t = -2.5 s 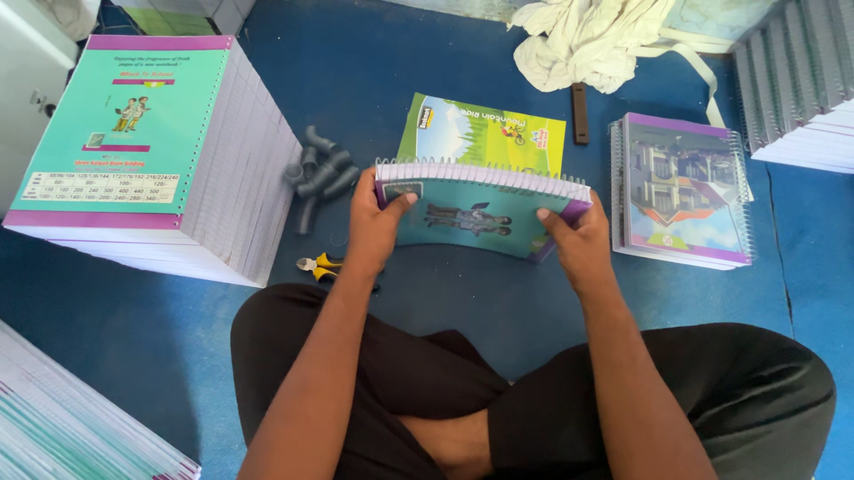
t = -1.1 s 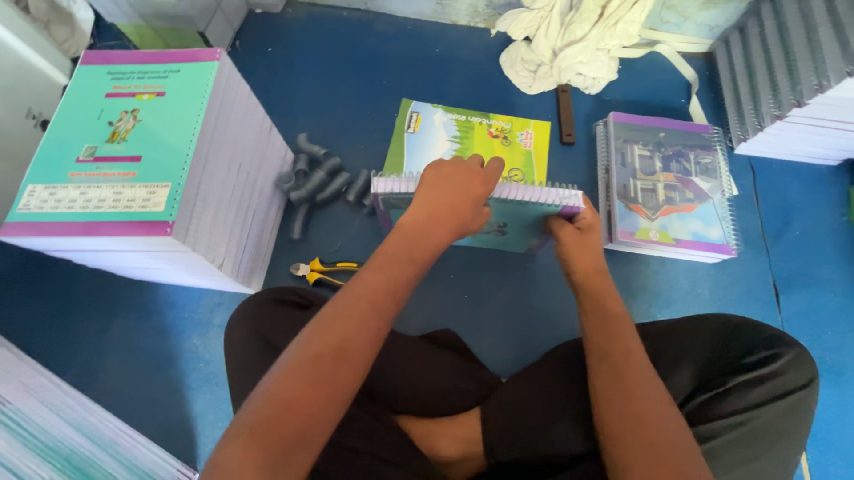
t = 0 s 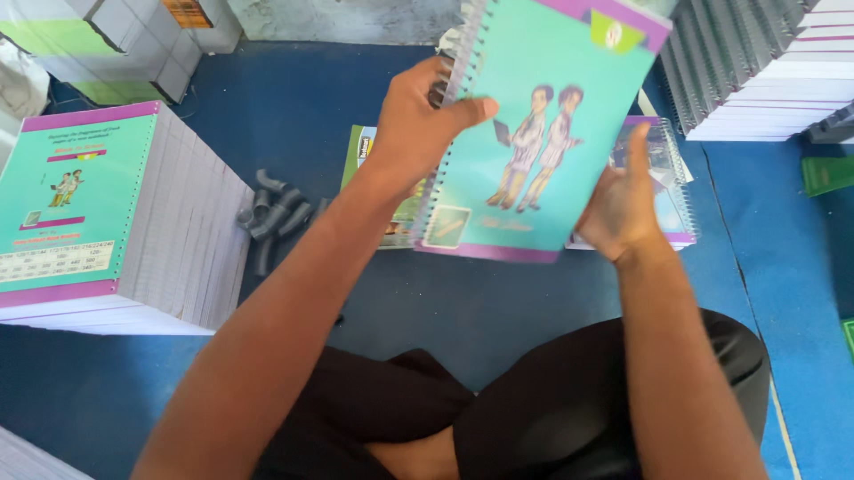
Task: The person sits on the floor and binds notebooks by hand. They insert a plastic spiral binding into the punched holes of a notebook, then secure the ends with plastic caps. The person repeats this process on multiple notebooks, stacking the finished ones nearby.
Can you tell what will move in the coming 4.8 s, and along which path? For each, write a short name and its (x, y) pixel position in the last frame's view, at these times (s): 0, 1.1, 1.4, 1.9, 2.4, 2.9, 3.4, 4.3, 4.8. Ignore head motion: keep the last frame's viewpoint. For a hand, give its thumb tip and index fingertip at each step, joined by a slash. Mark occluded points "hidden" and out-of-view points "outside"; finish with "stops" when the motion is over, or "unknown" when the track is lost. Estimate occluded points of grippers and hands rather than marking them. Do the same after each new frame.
teal spiral-bound notebook: (540, 131) (630, 154) (627, 167) (620, 176) (619, 177) (617, 178) (620, 179) (619, 172) (619, 172)
green Mountain Ride notebook stack: (376, 187) (376, 187) (376, 187) (376, 187) (376, 187) (376, 187) (376, 187) (376, 187) (396, 181)
left hand: (491, 107)/(483, 85) (585, 136)/(568, 137) (576, 151)/(567, 149) (567, 164)/(561, 154) (567, 164)/(559, 152) (568, 183)/(539, 166) (576, 192)/(537, 170) (413, 166)/(413, 152) (348, 242)/(315, 193)
right hand: (643, 128)/(555, 139) (683, 163)/(676, 151) (677, 173)/(670, 162) (663, 182)/(668, 174) (660, 187)/(670, 182) (672, 171)/(691, 182) (665, 184)/(678, 195) (561, 171)/(578, 143) (472, 239)/(500, 196)

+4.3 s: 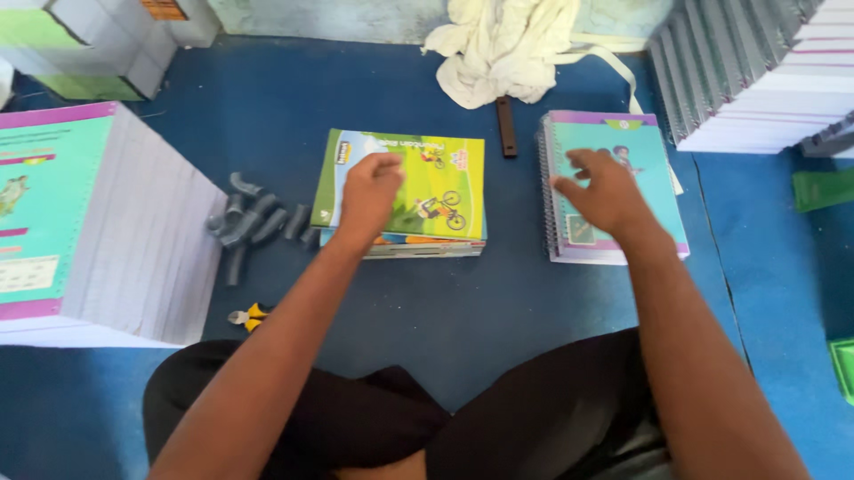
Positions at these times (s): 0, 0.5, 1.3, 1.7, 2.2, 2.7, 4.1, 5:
teal punched unbound notebook: (29, 207) (29, 207) (29, 207) (29, 207) (29, 207) (29, 207) (13, 209) outside
green Mountain Ride notebook stack: (403, 189) (389, 188) (392, 194) (389, 193) (390, 191) (361, 215) stops
left hand: (400, 173)/(400, 158) (332, 250)/(298, 199) (321, 241)/(312, 215) (322, 239)/(310, 217) (319, 238)/(308, 212) (237, 209)/(228, 196) (100, 215)/(64, 196) (98, 206)/(45, 168)
right hand: (552, 181)/(570, 152) (460, 249)/(490, 204) (472, 236)/(484, 226) (472, 236)/(485, 228) (471, 234)/(488, 218) (472, 212)/(502, 177) (470, 217)/(475, 186) (44, 238)/(78, 242)

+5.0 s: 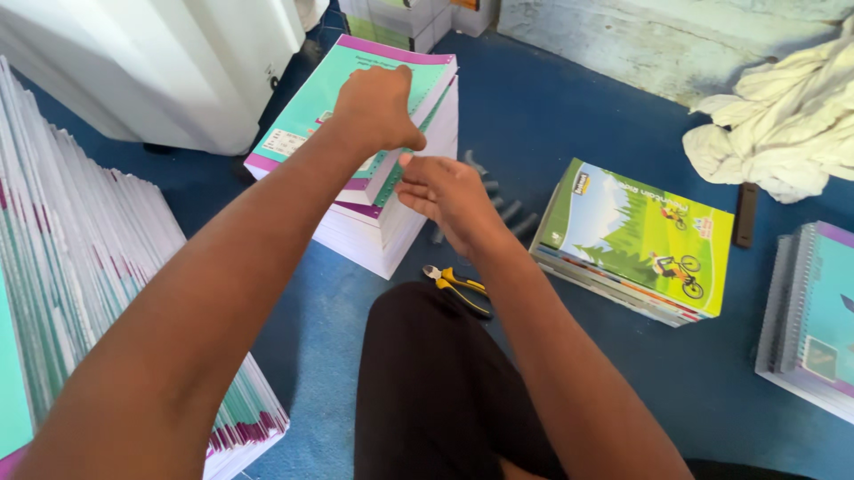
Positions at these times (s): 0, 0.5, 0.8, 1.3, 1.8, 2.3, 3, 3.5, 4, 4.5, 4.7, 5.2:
teal punched unbound notebook: (350, 117) (350, 115) (358, 110) (476, 123) (665, 141) (713, 221) (687, 233) (654, 239) (650, 246) (652, 254) (654, 255) (693, 220)
left hand: (411, 143)/(394, 99) (419, 148)/(408, 90) (431, 126)/(400, 105) (470, 119)/(451, 121) (608, 154)/(585, 151) (533, 156)/(606, 196) (588, 208)/(597, 206) (566, 227)/(567, 210) (566, 231)/(564, 215) (569, 234)/(562, 219) (572, 234)/(565, 219) (591, 208)/(593, 186)
right hand: (409, 156)/(401, 166) (369, 149)/(366, 153) (384, 155)/(379, 149) (533, 161)/(523, 152) (737, 169)/(717, 159) (798, 262)/(777, 220) (841, 307)/(751, 252) (737, 308)/(688, 271) (679, 339)/(693, 283) (725, 270)/(711, 282) (723, 266)/(718, 280) (770, 241)/(757, 242)

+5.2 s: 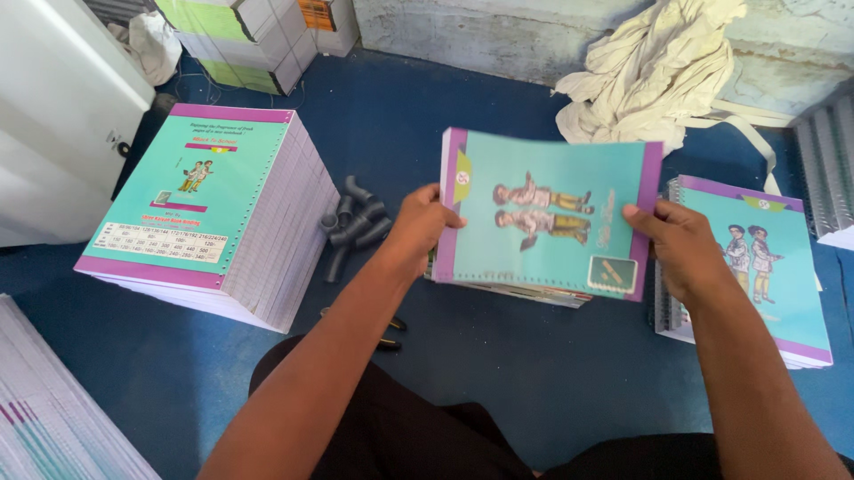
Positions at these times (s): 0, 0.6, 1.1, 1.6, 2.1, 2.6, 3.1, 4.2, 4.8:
teal punched unbound notebook: (547, 213) (554, 203) (552, 201) (554, 203) (548, 203) (550, 199) (557, 195) (535, 233) (533, 237)
left hand: (460, 219)/(461, 195) (457, 224)/(449, 182) (462, 215)/(446, 179) (465, 211)/(451, 188) (462, 215)/(448, 190) (459, 216)/(449, 194) (471, 203)/(466, 185) (468, 229)/(460, 229) (469, 236)/(442, 204)
right hand: (629, 212)/(623, 213) (635, 231)/(637, 193) (628, 220)/(635, 189) (612, 218)/(616, 202) (605, 225)/(615, 195) (601, 222)/(610, 200) (617, 207)/(623, 184) (594, 241)/(599, 233) (589, 242)/(635, 217)

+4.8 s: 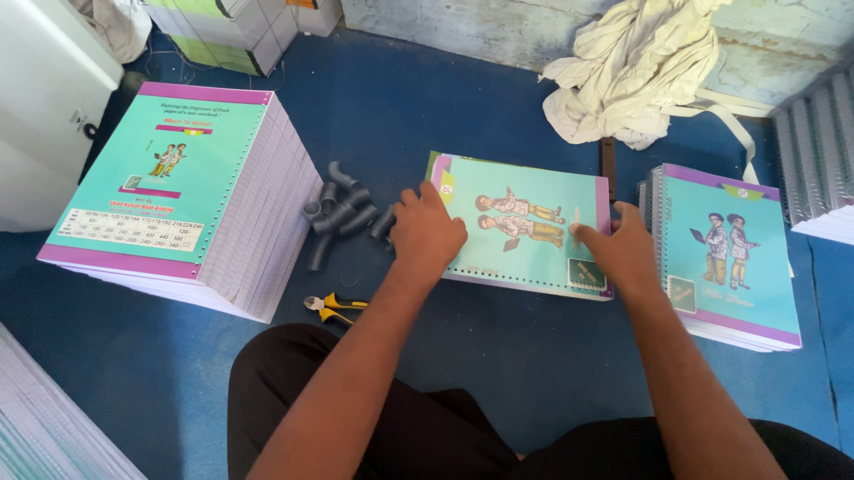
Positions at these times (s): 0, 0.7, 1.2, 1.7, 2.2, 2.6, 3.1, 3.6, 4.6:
grey plastic spiral coil: hidden (398, 230) (398, 230) (398, 230) (398, 230) (372, 215) (443, 237) (493, 262) (562, 298)
left hand: (456, 222)/(428, 190) (455, 224)/(451, 206) (411, 195)/(406, 196) (345, 223)/(337, 206) (394, 253)/(383, 218) (380, 229)/(359, 222) (437, 262)/(421, 236) (511, 282)/(504, 251) (578, 341)/(582, 280)
right hand: (576, 229)/(621, 204) (519, 243)/(523, 228) (510, 245)/(518, 232) (522, 236)/(528, 221) (530, 238)/(529, 226) (533, 236)/(531, 225) (507, 246)/(507, 228) (522, 277)/(516, 268) (620, 334)/(606, 308)

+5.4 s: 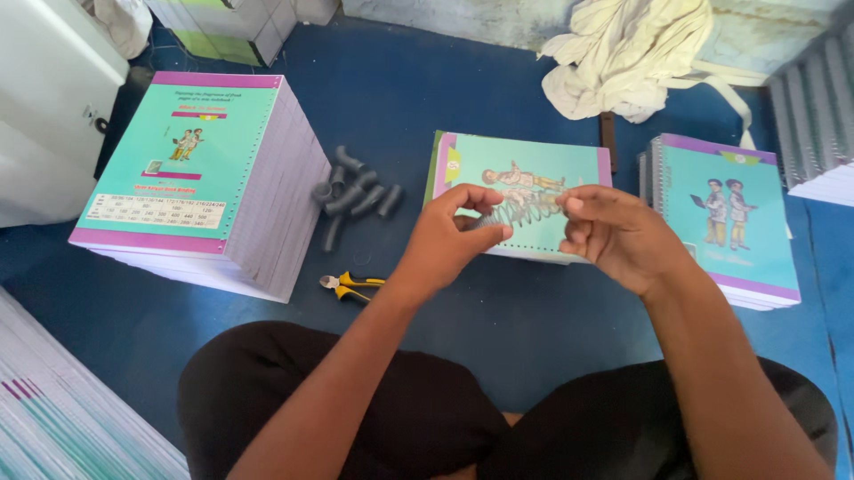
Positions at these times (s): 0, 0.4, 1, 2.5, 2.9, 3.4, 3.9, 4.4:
grey plastic spiral coil: (520, 207) (514, 207) (479, 211) (494, 217) (478, 212) (487, 226) (521, 218) (510, 219)
left hand: (508, 231)/(500, 203) (474, 218)/(476, 207) (433, 209)/(444, 205) (484, 234)/(490, 225) (486, 231)/(483, 219) (494, 239)/(491, 224) (492, 225)/(483, 213) (451, 224)/(457, 228)
right hand: (576, 199)/(562, 203) (590, 184)/(584, 201) (636, 183)/(633, 192) (544, 197)/(544, 203) (510, 229)/(510, 218) (503, 230)/(499, 227) (567, 198)/(560, 203) (614, 179)/(606, 185)

